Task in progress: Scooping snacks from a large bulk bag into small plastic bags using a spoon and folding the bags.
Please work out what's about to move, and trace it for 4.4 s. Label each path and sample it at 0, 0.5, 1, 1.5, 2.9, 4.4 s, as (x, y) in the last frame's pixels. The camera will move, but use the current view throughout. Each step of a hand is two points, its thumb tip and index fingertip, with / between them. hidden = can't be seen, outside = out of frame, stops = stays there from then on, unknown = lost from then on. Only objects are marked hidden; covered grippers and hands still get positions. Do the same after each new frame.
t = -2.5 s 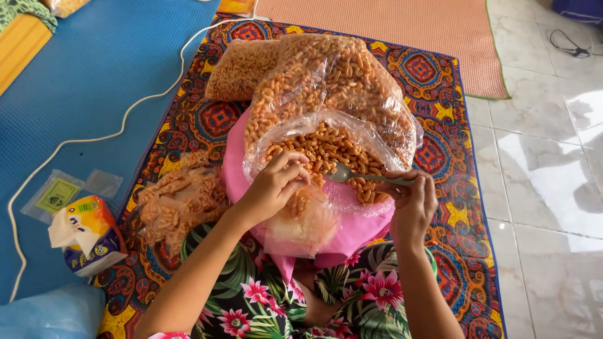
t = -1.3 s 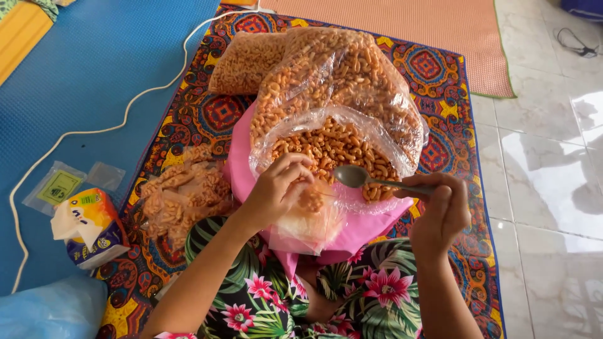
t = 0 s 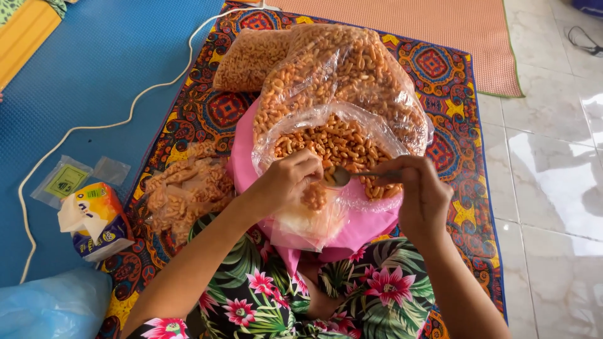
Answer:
metal spoon: (367, 174) (362, 179) (389, 187) (365, 182) (419, 190) hidden
small clear plastic bag: (315, 192) (320, 196) (310, 191) (304, 195) (329, 189) (362, 208)
left hand: (315, 176)/(315, 177) (320, 178)/(319, 181) (299, 183)/(298, 187) (300, 178)/(301, 180) (319, 186)/(323, 178) (360, 210)/(358, 204)
right hand: (411, 166)/(388, 167) (389, 179)/(368, 172) (453, 177)/(426, 177) (410, 187)/(392, 184) (526, 194)/(491, 196) (374, 214)/(379, 215)

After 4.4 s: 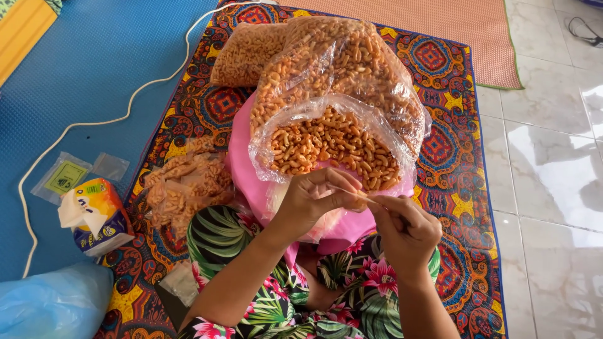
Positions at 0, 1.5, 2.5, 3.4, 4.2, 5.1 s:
metal spoon: hidden hidden (377, 220) hidden hidden (410, 232)
small clear plastic bag: (358, 196) (183, 178) hidden hidden hidden hidden
small clear plastic bag: hidden hidden (308, 202) (327, 216) (335, 228) (336, 185)
left hand: (356, 198)/(354, 191) (191, 182)/(177, 167) (294, 213)/(279, 186) (338, 242)/(326, 219) (345, 245)/(339, 244) (346, 209)/(337, 207)
right hand: (370, 202)/(375, 202) (390, 241)/(387, 237) (315, 213)/(317, 208) (338, 216)/(340, 215) (334, 253)/(342, 232) (347, 208)/(347, 195)

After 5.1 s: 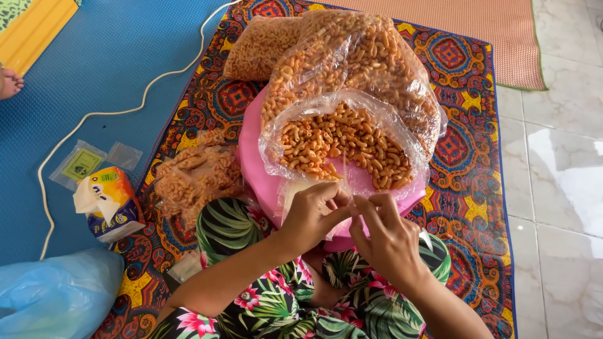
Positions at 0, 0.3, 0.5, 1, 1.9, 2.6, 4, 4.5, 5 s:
metal spoon: (422, 237) hidden hidden hidden hidden (404, 218) (397, 157) (370, 151) (366, 172)
small clear plastic bag: (347, 186) (364, 180) (356, 188) (333, 214) (343, 239) (331, 224) (320, 187) (324, 182) (331, 189)
left hand: (356, 211)/(347, 209) (352, 208)/(342, 215) (346, 207)/(338, 225) (346, 234)/(333, 223) (355, 263)/(368, 236) (329, 219)/(341, 220) (314, 163)/(323, 168) (328, 164)/(334, 142) (338, 177)/(338, 175)
right hand: (357, 210)/(358, 197) (370, 198)/(360, 187) (359, 205)/(349, 203) (369, 236)/(356, 233) (362, 248)/(358, 249) (404, 235)/(387, 228) (479, 145)/(452, 147) (418, 124)/(393, 133) (393, 162)/(371, 164)

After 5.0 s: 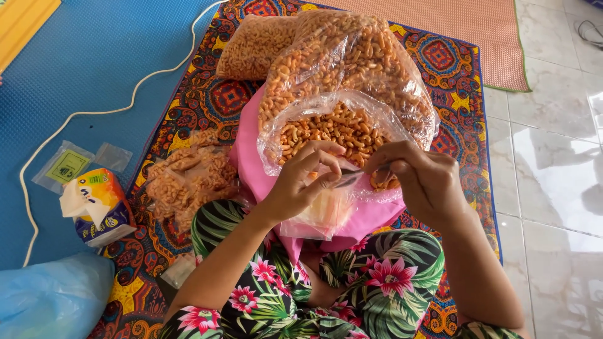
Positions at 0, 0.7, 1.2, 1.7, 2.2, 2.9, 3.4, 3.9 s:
metal spoon: (369, 172) (381, 187) (401, 184) (372, 165) (400, 153) (378, 164) (389, 168) (364, 158)
small clear plastic bag: (332, 188) (332, 197) (326, 201) (317, 189) (326, 181) (328, 185) (322, 190) (307, 183)
left hand: (339, 176)/(339, 175) (328, 183)/(332, 183) (324, 190)/(324, 192) (316, 174)/(317, 176) (338, 167)/(337, 169) (340, 165)/(341, 167) (321, 179)/(322, 180) (305, 158)/(305, 158)
right hand: (397, 162)/(373, 164) (455, 224)/(412, 204) (477, 181)/(449, 183) (423, 169)/(403, 168) (474, 145)/(448, 144) (412, 161)/(395, 157) (451, 154)/(427, 156) (409, 159)/(391, 159)

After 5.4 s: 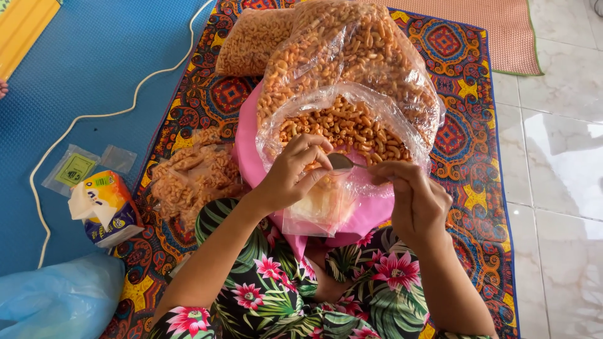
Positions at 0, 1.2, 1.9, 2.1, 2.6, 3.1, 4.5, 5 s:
metal spoon: (366, 167) (375, 165) (388, 152) (386, 158) (369, 170) (396, 156) (363, 159) (391, 161)
small clear plastic bag: (322, 185) (317, 191) (315, 191) (318, 190) (319, 190) (320, 188) (319, 178) (309, 183)
left hand: (330, 169)/(330, 169) (321, 174)/(320, 176) (319, 166)/(322, 170) (324, 168)/(326, 171) (328, 168)/(330, 172) (314, 178)/(315, 177) (330, 158)/(333, 160) (309, 165)/(312, 166)
right hand: (401, 176)/(380, 170) (431, 156)/(411, 158) (455, 152)/(433, 147) (456, 147)/(432, 144) (400, 155)/(378, 160) (475, 151)/(457, 143) (410, 143)/(392, 145) (459, 145)/(435, 145)

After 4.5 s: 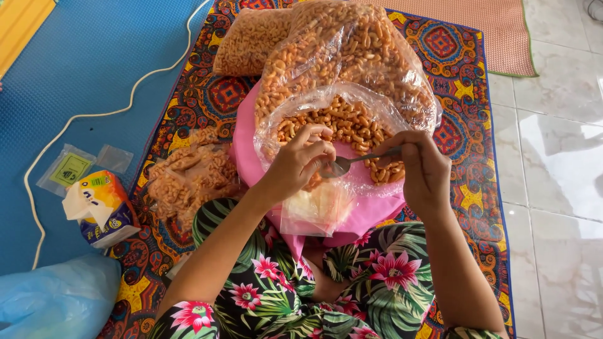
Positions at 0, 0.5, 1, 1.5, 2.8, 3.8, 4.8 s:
metal spoon: (361, 158) (389, 160) (358, 152) (385, 152) (370, 152) (360, 154) (369, 163)
small clear plastic bag: (318, 177) (308, 182) (307, 184) (314, 182) (321, 177) (314, 183) (317, 185)
left hand: (328, 157)/(332, 159) (308, 164)/(310, 165) (304, 163)/(306, 165) (322, 160)/(323, 162) (327, 155)/(328, 160) (314, 167)/(314, 167) (326, 167)/(328, 171)
right hand: (408, 141)/(390, 143) (456, 144)/(433, 144) (403, 149)/(385, 147) (449, 146)/(431, 143) (409, 145)/(387, 144) (404, 161)/(388, 158) (413, 159)/(393, 159)

